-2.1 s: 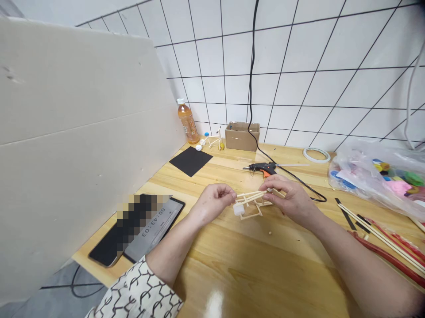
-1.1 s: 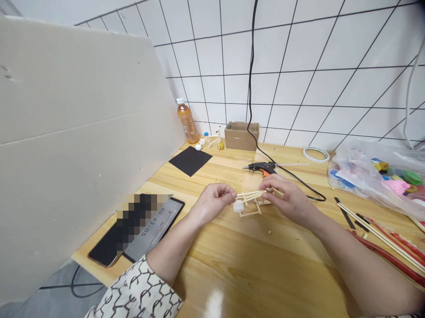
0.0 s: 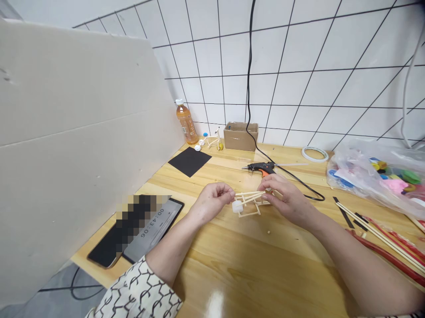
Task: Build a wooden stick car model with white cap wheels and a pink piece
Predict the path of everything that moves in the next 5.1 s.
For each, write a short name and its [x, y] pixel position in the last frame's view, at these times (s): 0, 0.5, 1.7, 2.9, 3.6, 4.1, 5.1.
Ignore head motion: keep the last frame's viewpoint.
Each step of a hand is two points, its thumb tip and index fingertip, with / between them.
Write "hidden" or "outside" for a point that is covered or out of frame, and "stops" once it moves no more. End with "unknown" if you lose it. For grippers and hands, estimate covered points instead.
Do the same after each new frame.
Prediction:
wooden stick frame with white cap wheel: [250, 201] [250, 201] [258, 198] [262, 200] stops
left hand: [238, 194]/[235, 199] [240, 194]/[237, 197] [256, 197]/[258, 194] [255, 196]/[255, 198] [255, 194]/[253, 199] stops

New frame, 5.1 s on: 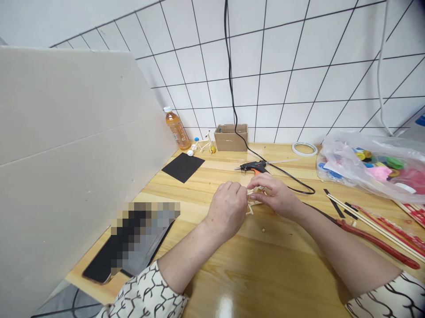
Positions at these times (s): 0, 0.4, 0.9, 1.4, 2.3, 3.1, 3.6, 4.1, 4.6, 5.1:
wooden stick frame with white cap wheel: [252, 199] [252, 198] [252, 198] [252, 198] [253, 198] [241, 198] stops
left hand: [243, 194]/[243, 199] [243, 194]/[243, 199] [243, 193]/[243, 199] [244, 194]/[244, 199] [245, 194]/[243, 199] [226, 201]/[226, 203] [230, 207]/[231, 212] [227, 195]/[226, 200] [231, 192]/[230, 192] [232, 195]/[231, 194]
right hand: [250, 193]/[248, 192] [251, 193]/[248, 192] [255, 194]/[248, 191] [255, 194]/[248, 191] [254, 194]/[249, 189] [251, 195]/[254, 199] [251, 194]/[256, 200] [251, 195]/[254, 201] [254, 196]/[253, 194] [251, 195]/[251, 199]

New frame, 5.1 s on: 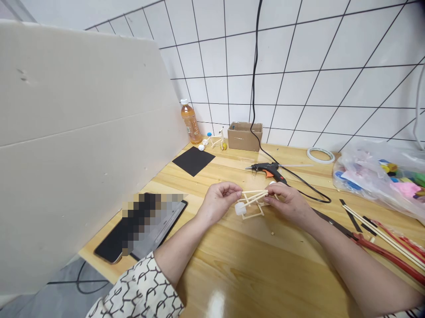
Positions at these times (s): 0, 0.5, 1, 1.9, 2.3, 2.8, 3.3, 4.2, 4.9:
wooden stick frame with white cap wheel: [254, 201] [253, 200] [253, 200] [255, 201] [260, 205] [265, 208] [264, 209] stops
left hand: [246, 194]/[244, 193] [242, 187]/[243, 192] [241, 190]/[240, 195] [243, 218]/[242, 194] [248, 210]/[247, 199] [256, 227]/[251, 212] [256, 224]/[253, 214] [252, 222]/[258, 206] [255, 222]/[262, 210]
right hand: [264, 197]/[263, 200] [264, 197]/[264, 201] [265, 197]/[264, 201] [267, 195]/[263, 198] [266, 194]/[262, 197] [267, 196]/[264, 198] [267, 197]/[264, 197] [272, 229]/[270, 217] [271, 227]/[267, 217]

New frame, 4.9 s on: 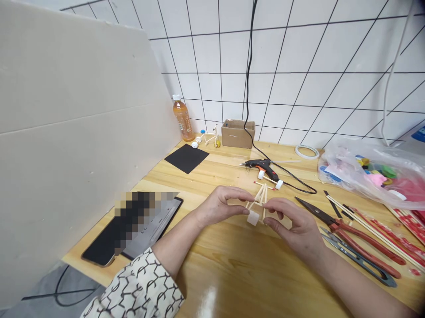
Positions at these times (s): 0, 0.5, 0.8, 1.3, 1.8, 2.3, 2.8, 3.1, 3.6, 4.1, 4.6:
right hand: [266, 217]/[263, 208] [267, 216]/[263, 207] [266, 216]/[264, 208] [266, 216]/[263, 208] [266, 216]/[263, 209] [267, 217]/[264, 206] [268, 216]/[269, 208] [267, 217]/[270, 207] [266, 216]/[267, 208] [269, 214]/[269, 205] [272, 216]/[272, 207]

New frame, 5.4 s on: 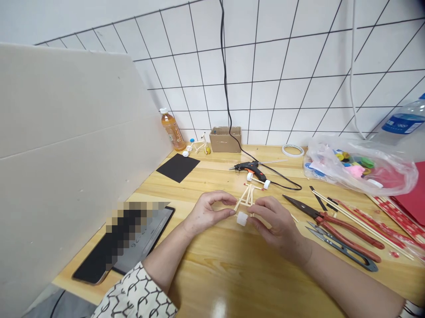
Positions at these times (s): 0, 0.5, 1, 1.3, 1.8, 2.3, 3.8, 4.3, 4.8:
left hand: [237, 211]/[238, 204] [238, 212]/[238, 205] [237, 212]/[238, 206] [237, 212]/[238, 206] [235, 217]/[236, 202] [237, 210]/[235, 210] [239, 211]/[230, 221] [241, 211]/[238, 215] [242, 209]/[239, 211]
right hand: [254, 217]/[246, 212] [255, 218]/[247, 212] [255, 219]/[249, 213] [255, 219]/[249, 213] [270, 213]/[262, 204] [264, 213]/[263, 218] [253, 212]/[258, 222] [253, 211]/[257, 219] [251, 210]/[259, 217]

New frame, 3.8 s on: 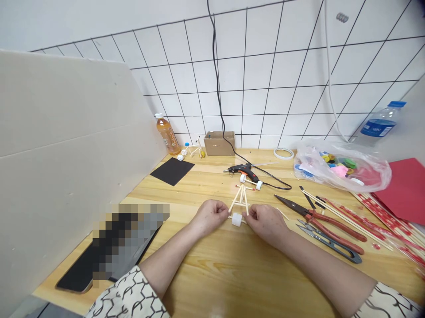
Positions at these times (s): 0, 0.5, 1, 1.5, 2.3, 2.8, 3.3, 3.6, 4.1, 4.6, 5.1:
wooden stick frame with white cap wheel: [240, 203] [238, 207] [238, 206] [246, 192] stops
left hand: [232, 211]/[223, 221] [234, 210]/[231, 215] [235, 209]/[232, 211] [230, 206]/[230, 205] [234, 215]/[233, 210] [232, 216]/[231, 213] [231, 217]/[229, 217] [231, 217]/[229, 212] [234, 221]/[232, 222] [241, 217]/[239, 220] [239, 217]/[239, 223]
right hand: [246, 211]/[251, 222] [246, 210]/[250, 218] [243, 209]/[251, 216] [251, 198]/[255, 206] [252, 198]/[258, 206] stops

